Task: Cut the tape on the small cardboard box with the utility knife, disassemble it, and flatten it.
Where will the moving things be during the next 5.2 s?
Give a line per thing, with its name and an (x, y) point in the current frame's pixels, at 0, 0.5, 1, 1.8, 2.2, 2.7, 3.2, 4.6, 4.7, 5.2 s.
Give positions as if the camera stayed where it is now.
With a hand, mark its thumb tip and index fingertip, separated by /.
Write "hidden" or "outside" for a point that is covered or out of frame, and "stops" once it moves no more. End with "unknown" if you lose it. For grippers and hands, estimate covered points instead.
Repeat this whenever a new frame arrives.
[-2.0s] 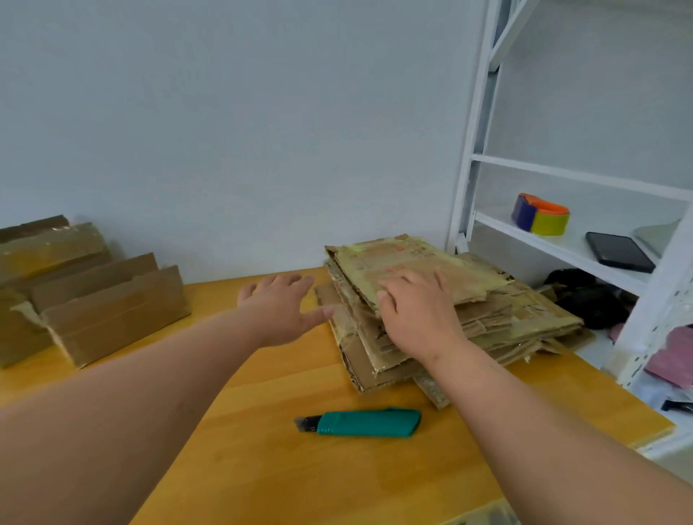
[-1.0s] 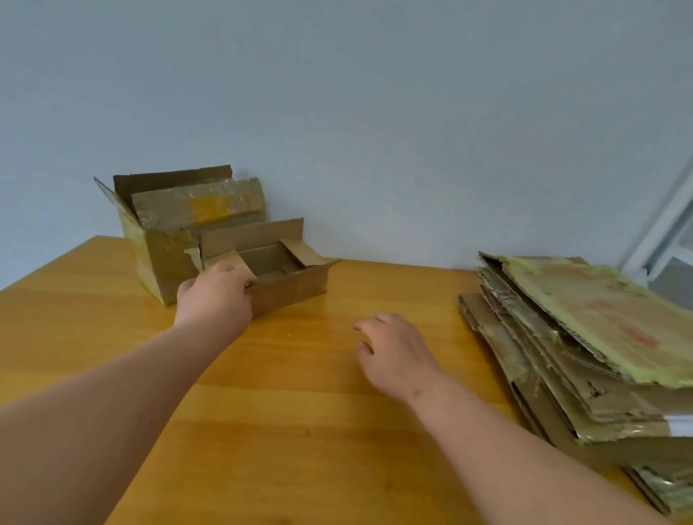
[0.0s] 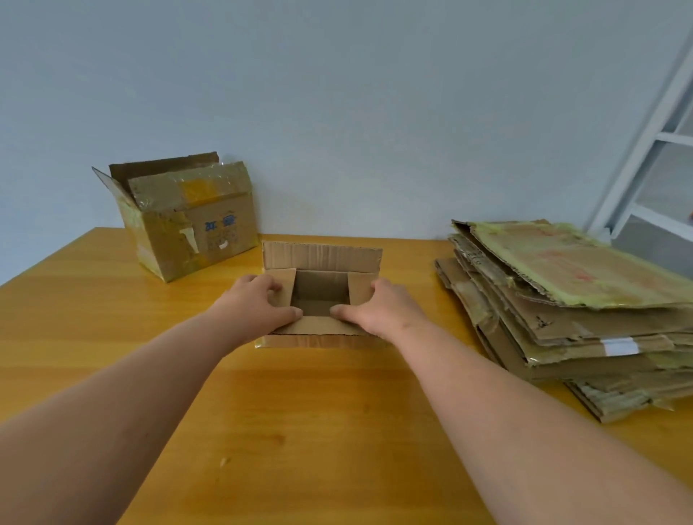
small cardboard box with barcode label: (322, 298) (326, 299) (339, 286) (344, 313) (339, 309) (337, 312) (335, 314) (336, 315) (338, 317) (329, 311)
teal utility knife: (455, 400) (455, 400) (455, 400) (455, 400) (455, 400) (415, 349) (390, 318) (386, 324) (381, 336) (426, 366)
left hand: (304, 309)/(281, 282) (258, 270)/(255, 257) (283, 236)/(268, 235) (339, 296)/(326, 274) (327, 300)/(335, 267) (347, 299)/(329, 282) (345, 302)/(344, 276) (346, 304)/(344, 278) (346, 305)/(345, 278) (329, 306)/(329, 277)
right hand: (329, 308)/(371, 283) (413, 279)/(400, 287) (421, 253)/(405, 274) (422, 282)/(414, 306) (452, 380)/(443, 360) (449, 367)/(445, 374) (428, 328)/(419, 339) (424, 338)/(420, 359) (421, 353)/(416, 368) (422, 371)/(415, 382)

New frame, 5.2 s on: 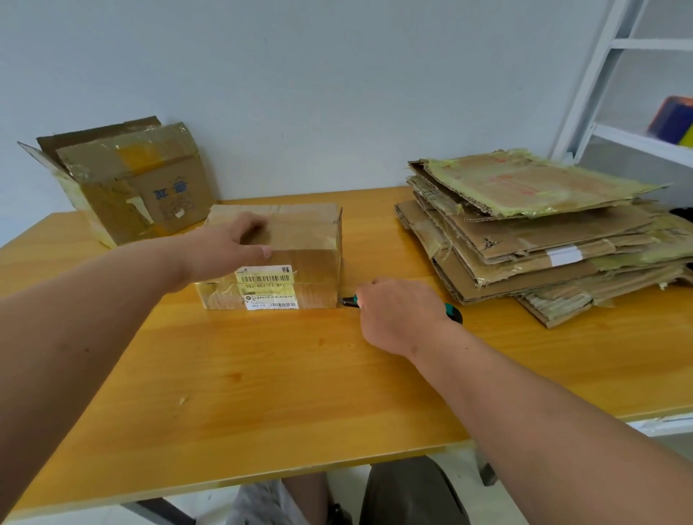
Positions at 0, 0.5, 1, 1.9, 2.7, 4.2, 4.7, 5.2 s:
small cardboard box with barcode label: (277, 257) (295, 257) (295, 255) (294, 256) (284, 258) (273, 256) (272, 266) (271, 262)
teal utility knife: (398, 308) (397, 319) (372, 297) (351, 304) (334, 327) (352, 370) (358, 337) (350, 331)
left hand: (272, 249)/(274, 223) (289, 241)/(281, 225) (284, 244)/(290, 228) (283, 244)/(290, 230) (271, 281)/(280, 236) (310, 261)/(284, 228) (284, 259)/(275, 234) (282, 258)/(275, 236)
right hand: (372, 301)/(366, 312) (389, 283)/(377, 290) (376, 272)/(368, 264) (354, 273)/(339, 269) (328, 291)/(311, 276) (331, 328)/(310, 316) (345, 288)/(330, 263) (338, 282)/(324, 258)

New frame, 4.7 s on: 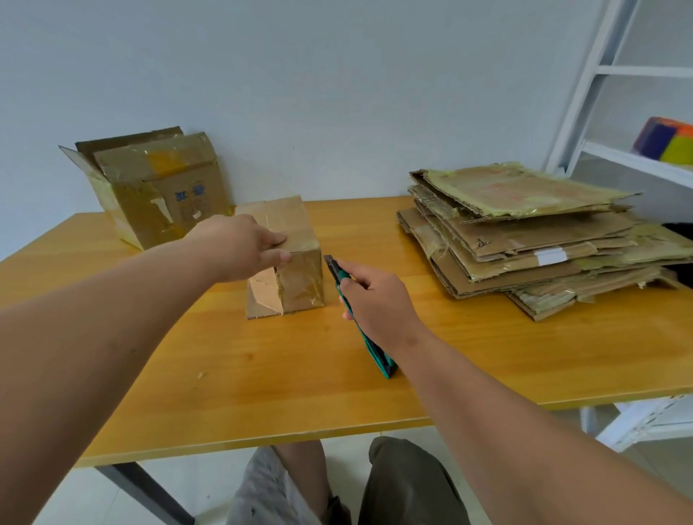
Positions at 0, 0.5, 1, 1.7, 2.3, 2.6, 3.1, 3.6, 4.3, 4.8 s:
small cardboard box with barcode label: (284, 258) (283, 255) (284, 254) (281, 256) (301, 254) (294, 256) (291, 253) (287, 254) (296, 254) (299, 250)
teal utility knife: (361, 320) (352, 316) (361, 341) (373, 337) (389, 288) (402, 295) (424, 307) stops
left hand: (296, 250)/(288, 231) (294, 250)/(287, 233) (293, 249)/(287, 234) (285, 251)/(285, 236) (305, 254)/(298, 234) (230, 249)/(268, 240) (272, 283)/(267, 238) (269, 286)/(258, 239) (283, 280)/(270, 241) (284, 268)/(267, 239)
right hand: (350, 277)/(336, 256) (343, 272)/(331, 252) (343, 302)/(331, 292) (346, 311)/(341, 309) (400, 291)/(385, 277) (372, 281)/(371, 235) (339, 259)/(359, 223) (324, 250)/(353, 235) (354, 246)/(360, 252) (356, 242)/(358, 246)

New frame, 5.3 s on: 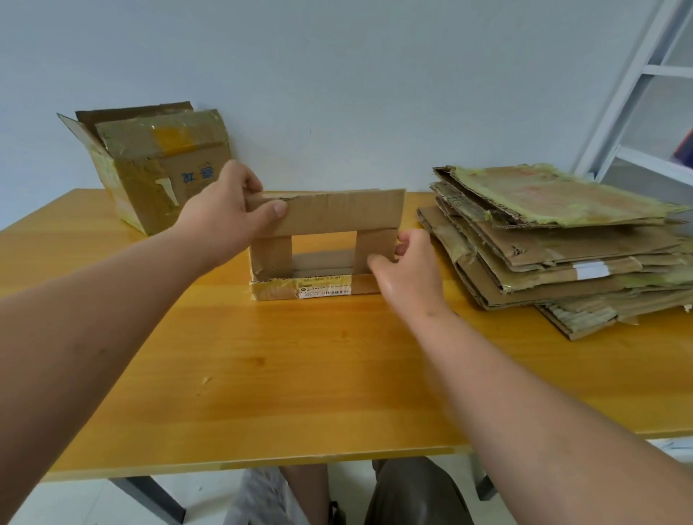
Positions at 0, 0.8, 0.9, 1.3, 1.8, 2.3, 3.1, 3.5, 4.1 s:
small cardboard box with barcode label: (325, 240) (330, 262) (331, 261) (319, 260) (310, 286) (309, 292) (303, 302) (299, 313) (297, 305)
left hand: (286, 199)/(259, 189) (307, 245)/(280, 205) (300, 245)/(281, 206) (251, 254)/(263, 198) (283, 310)/(295, 298) (311, 291)/(292, 281) (297, 283)/(284, 255) (277, 293)/(238, 257) (232, 261)/(217, 223)
right hand: (372, 253)/(395, 231) (378, 255)/(389, 239) (393, 258)/(390, 241) (399, 247)/(391, 243) (399, 252)/(386, 262) (321, 290)/(331, 266) (313, 289)/(321, 262) (324, 308)/(323, 278) (334, 316)/(352, 257)

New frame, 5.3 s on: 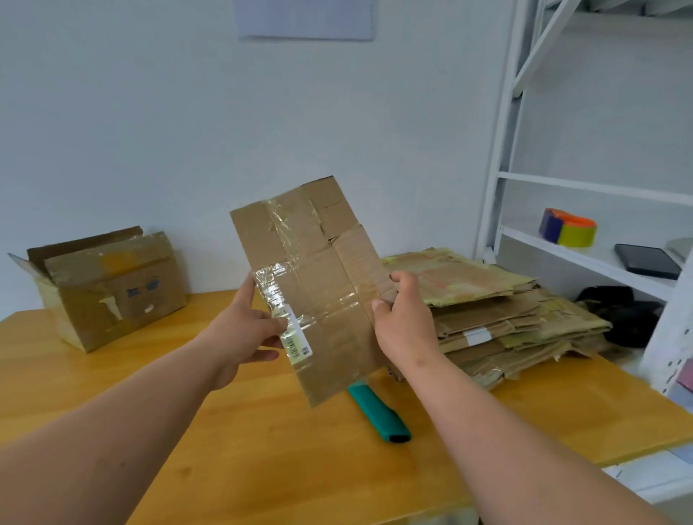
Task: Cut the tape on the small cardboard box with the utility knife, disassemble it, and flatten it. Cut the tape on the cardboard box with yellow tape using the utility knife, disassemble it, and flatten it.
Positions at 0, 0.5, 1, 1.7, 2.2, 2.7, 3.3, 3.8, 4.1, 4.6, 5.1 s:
small cardboard box with barcode label: (316, 284) (384, 258) (419, 298) (445, 269) stops
teal utility knife: (378, 411) (378, 411) (378, 411) (378, 411) (378, 411) (378, 411) (378, 411) (378, 411) (378, 411) (378, 411) (349, 393)
cardboard box with yellow tape: (108, 286) (108, 286) (108, 286) (108, 286) (108, 286) (143, 290) (211, 312) (221, 339) (222, 343) (227, 397) (221, 374)
left hand: (289, 322)/(275, 276) (362, 243)/(350, 232) (422, 291)/(406, 280) (181, 297)/(160, 273) (89, 286)/(70, 245) (94, 270)/(108, 262) (144, 302)/(146, 307) (154, 327)/(79, 281) (137, 310)/(102, 304) (233, 379)/(209, 352) (235, 365)/(227, 338)
right hand: (380, 296)/(391, 268) (439, 258)/(440, 239) (450, 285)/(467, 291) (263, 323)/(266, 322) (171, 329)/(174, 319) (183, 322)/(188, 296) (246, 294)/(250, 289) (272, 295)/(286, 311) (284, 287)/(286, 283) (315, 332)/(326, 352) (359, 402)/(357, 379)

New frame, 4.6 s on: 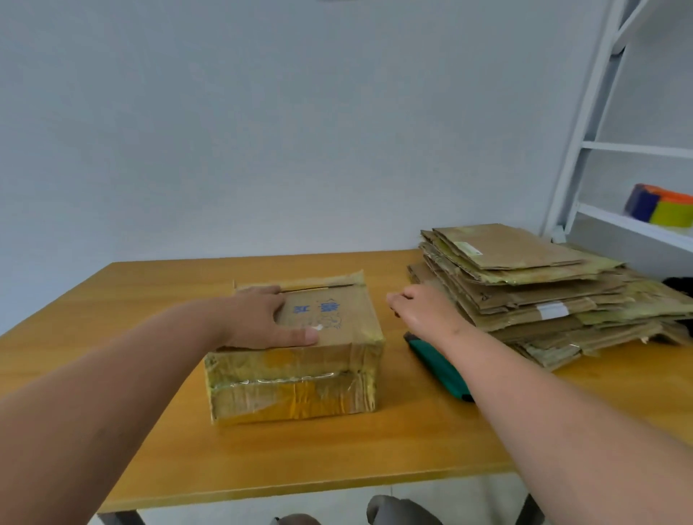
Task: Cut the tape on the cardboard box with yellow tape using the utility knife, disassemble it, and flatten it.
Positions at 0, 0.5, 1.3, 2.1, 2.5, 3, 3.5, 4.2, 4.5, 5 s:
teal utility knife: (440, 367) (416, 354) (386, 336) (311, 353) (312, 358) (308, 354) (312, 348) (352, 329) (388, 320) (430, 311)
cardboard box with yellow tape: (298, 349) (288, 326) (306, 307) (310, 304) (309, 304) (309, 302) (309, 305) (307, 308) (304, 311) (271, 317)
left hand: (326, 323)/(291, 303) (324, 312)/(306, 293) (308, 305)/(300, 291) (306, 309)/(298, 294) (303, 309)/(301, 293) (304, 311)/(300, 294) (303, 311)/(302, 294) (296, 312)/(301, 293) (288, 315)/(295, 293) (229, 323)/(282, 296)
right hand: (389, 293)/(397, 314) (428, 363)/(423, 343) (384, 338)/(376, 322) (310, 353)/(301, 337) (312, 356)/(301, 341) (307, 351)/(297, 333) (311, 344)/(301, 324) (355, 325)/(345, 309) (391, 319)/(386, 300) (433, 312)/(431, 305)

